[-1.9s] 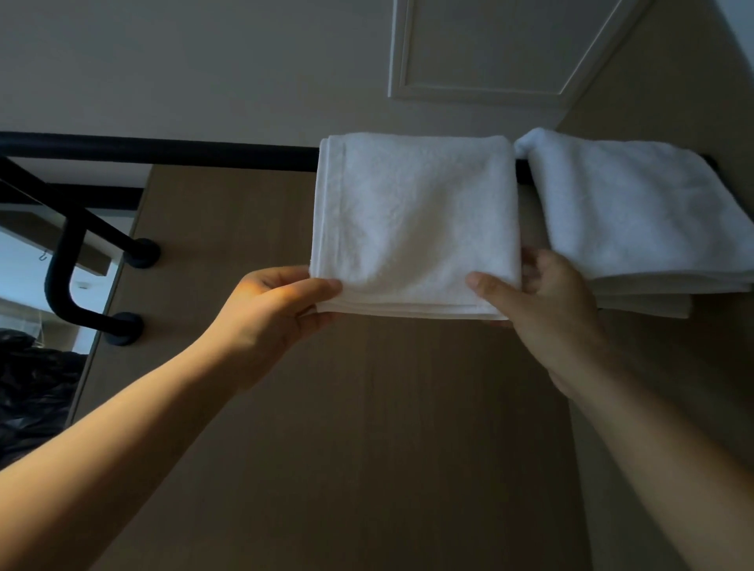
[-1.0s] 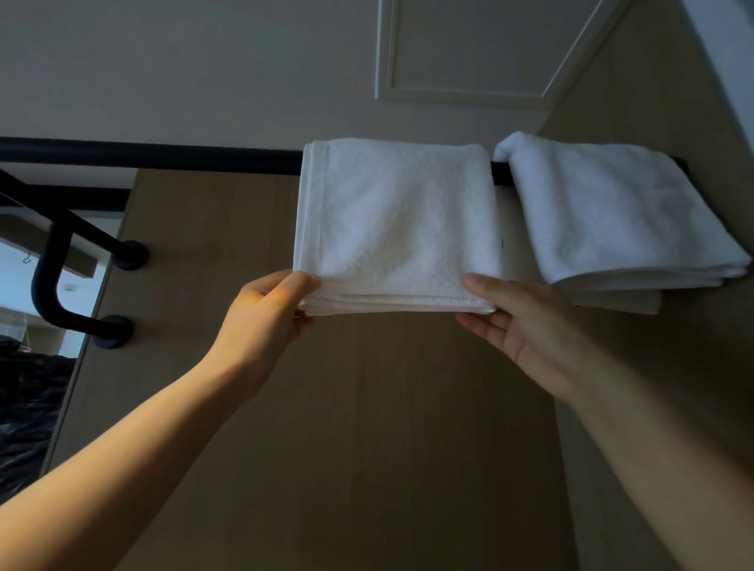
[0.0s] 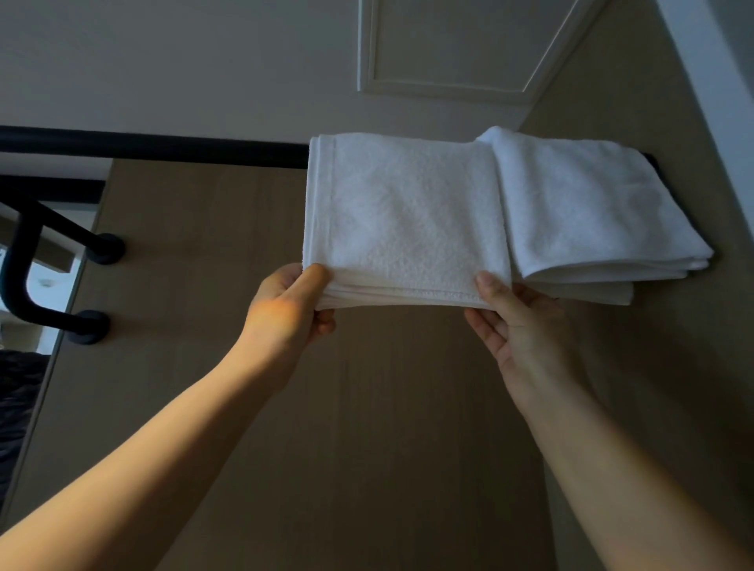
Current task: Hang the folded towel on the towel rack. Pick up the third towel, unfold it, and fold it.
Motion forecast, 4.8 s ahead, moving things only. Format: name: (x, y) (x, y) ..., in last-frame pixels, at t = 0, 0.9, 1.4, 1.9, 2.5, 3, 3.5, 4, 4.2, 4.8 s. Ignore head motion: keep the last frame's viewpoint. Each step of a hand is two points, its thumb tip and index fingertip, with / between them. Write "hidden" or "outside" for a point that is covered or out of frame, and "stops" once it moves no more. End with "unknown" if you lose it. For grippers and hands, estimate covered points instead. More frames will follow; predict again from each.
left hand: (329, 279)/(318, 292) (271, 516)/(269, 491) outside unknown
right hand: (482, 274)/(487, 272) (385, 557)/(396, 540) outside unknown

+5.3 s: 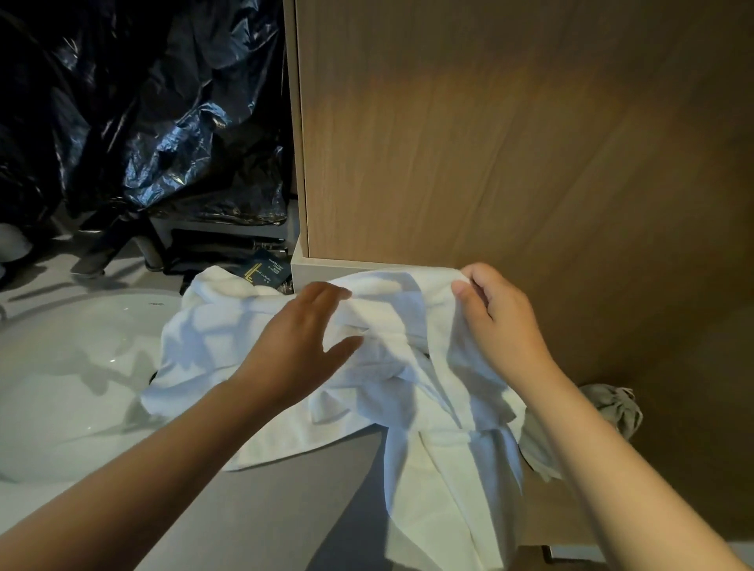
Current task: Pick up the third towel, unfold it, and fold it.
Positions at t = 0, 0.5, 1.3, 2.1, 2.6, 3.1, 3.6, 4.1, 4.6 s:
white hand towel: (375, 336) (400, 289) (381, 185) (364, 343) (362, 393) (367, 394) (382, 345) (362, 347) (343, 349)
left hand: (359, 338)/(348, 295) (375, 249)/(366, 190) outside/(330, 3) (375, 382)/(378, 385) (340, 382)/(318, 315) (303, 315)/(299, 327) (347, 260)/(343, 245) (330, 431)/(312, 402) (296, 380)/(300, 396)
right hand: (457, 280)/(460, 298) (499, 182)/(486, 201) outside (420, 353)/(424, 336) (395, 381)/(423, 339) (446, 335)/(456, 355) (470, 256)/(493, 230) (421, 387)/(412, 373) (384, 390)/(374, 364)

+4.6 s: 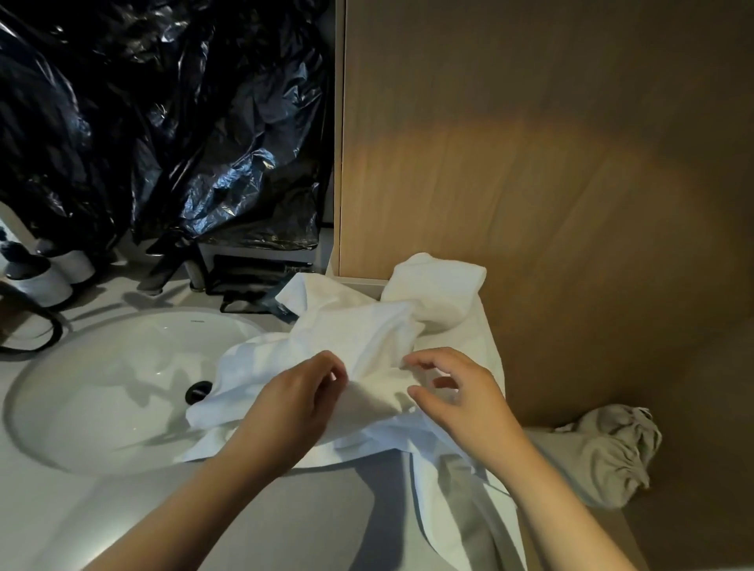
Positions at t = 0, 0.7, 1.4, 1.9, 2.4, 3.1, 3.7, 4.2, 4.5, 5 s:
white hand towel: (377, 347) (385, 346) (414, 388) (418, 389) (397, 369) (415, 432) (373, 401) (453, 343) (469, 369) (417, 405)
left hand: (338, 373)/(341, 387) (355, 352)/(351, 331) (376, 346)/(369, 316) (399, 344)/(396, 360) (320, 309)/(319, 324) (428, 365)/(431, 374) (348, 278)/(357, 288) (398, 209)/(401, 236) (422, 211)/(413, 243) (395, 328)/(361, 355)
right hand: (411, 384)/(403, 360) (389, 375)/(400, 374) (478, 356)/(476, 371) (466, 355)/(464, 357) (511, 350)/(492, 345) (456, 340)/(449, 346) (452, 388)/(467, 408) (599, 278)/(575, 290) (592, 268)/(579, 264) (540, 325)/(533, 303)

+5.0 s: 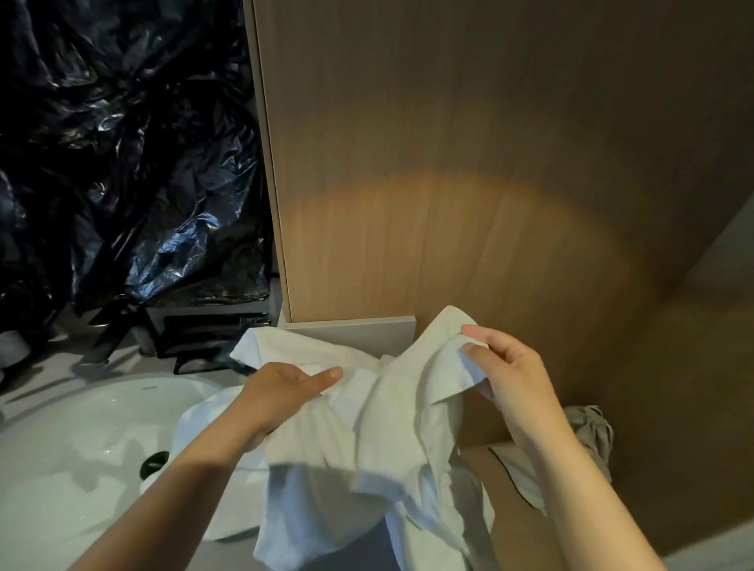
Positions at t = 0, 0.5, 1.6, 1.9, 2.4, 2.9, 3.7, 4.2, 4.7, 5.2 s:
white hand towel: (371, 436) (366, 433) (371, 457) (380, 450) (395, 444) (403, 448) (384, 373) (452, 348) (393, 368) (353, 374)
left hand: (342, 365)/(313, 396) (311, 400)/(311, 381) (329, 405)/(329, 384) (364, 389)/(351, 364) (378, 381)/(375, 360) (385, 387)/(373, 360) (368, 233)/(358, 207) (398, 222)/(396, 213) (339, 214)/(346, 221) (256, 227)/(266, 228)
right hand: (466, 343)/(459, 325) (436, 358)/(432, 333) (413, 364)/(428, 397) (408, 357)/(420, 395) (402, 361)/(395, 377) (401, 363)/(398, 372) (400, 239)/(402, 276) (415, 202)/(416, 221) (430, 317)/(469, 336) (481, 318)/(501, 354)

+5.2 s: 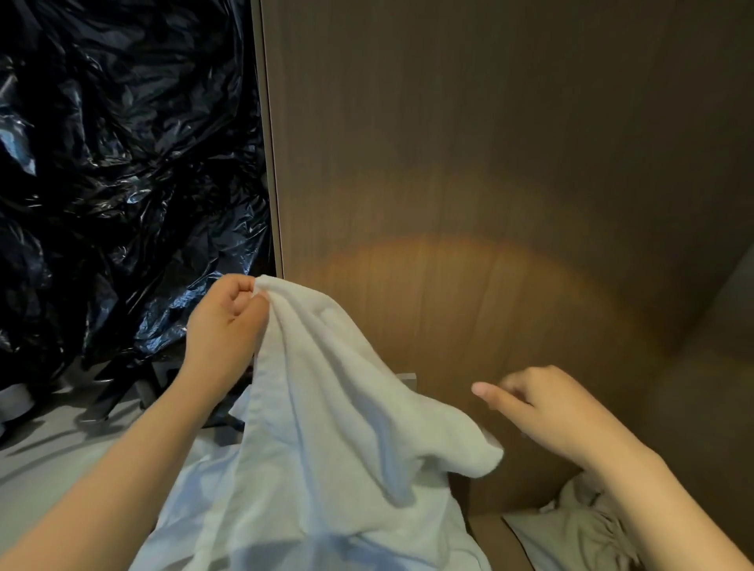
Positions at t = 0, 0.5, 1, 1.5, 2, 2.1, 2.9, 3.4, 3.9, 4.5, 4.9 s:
white hand towel: (348, 441) (340, 463) (358, 440) (379, 360) (387, 379) (389, 399) (379, 470) (387, 507) (394, 514) (399, 464) (399, 429)
left hand: (260, 294)/(268, 295) (288, 300)/(298, 303) (251, 300)/(259, 299) (225, 210)/(230, 203) (230, 222)/(238, 211) (245, 254)/(255, 246) (367, 365)/(370, 362) (389, 418)/(377, 403) (385, 439)/(372, 450) (335, 427)/(334, 443) (307, 346)/(300, 369)
right hand: (474, 385)/(498, 421) (421, 452)/(444, 473) (491, 368)/(491, 345) (537, 264)/(543, 243) (558, 225)/(557, 277) (522, 264)/(532, 299) (405, 375)/(398, 349) (418, 394)/(412, 403) (426, 380)/(419, 389) (493, 297)/(485, 302) (539, 258)/(527, 272)

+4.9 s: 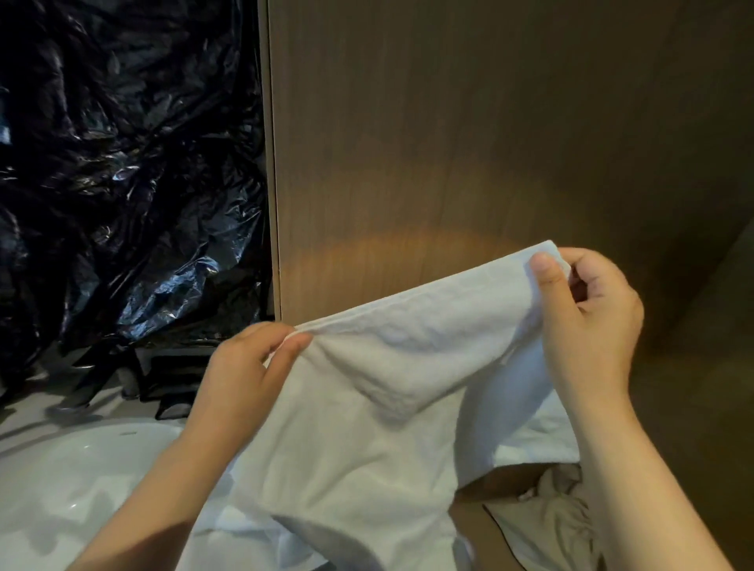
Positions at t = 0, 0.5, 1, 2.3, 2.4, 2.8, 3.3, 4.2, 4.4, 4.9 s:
white hand towel: (401, 418) (376, 437) (371, 455) (348, 467) (348, 467) (353, 470) (336, 482) (345, 485) (350, 487) (351, 485)
left hand: (307, 333)/(299, 357) (306, 323)/(309, 321) (295, 331)/(294, 338) (258, 533)/(253, 529) outside outside outside outside outside (272, 474)/(265, 472)
right hand: (545, 251)/(532, 264) (551, 276)/(538, 307) (500, 325)/(499, 348) (416, 484)/(404, 479) (405, 496)/(395, 490) (398, 519)/(390, 503) (394, 549)/(389, 522) (495, 564)/(516, 551) outside (444, 472)/(452, 457)

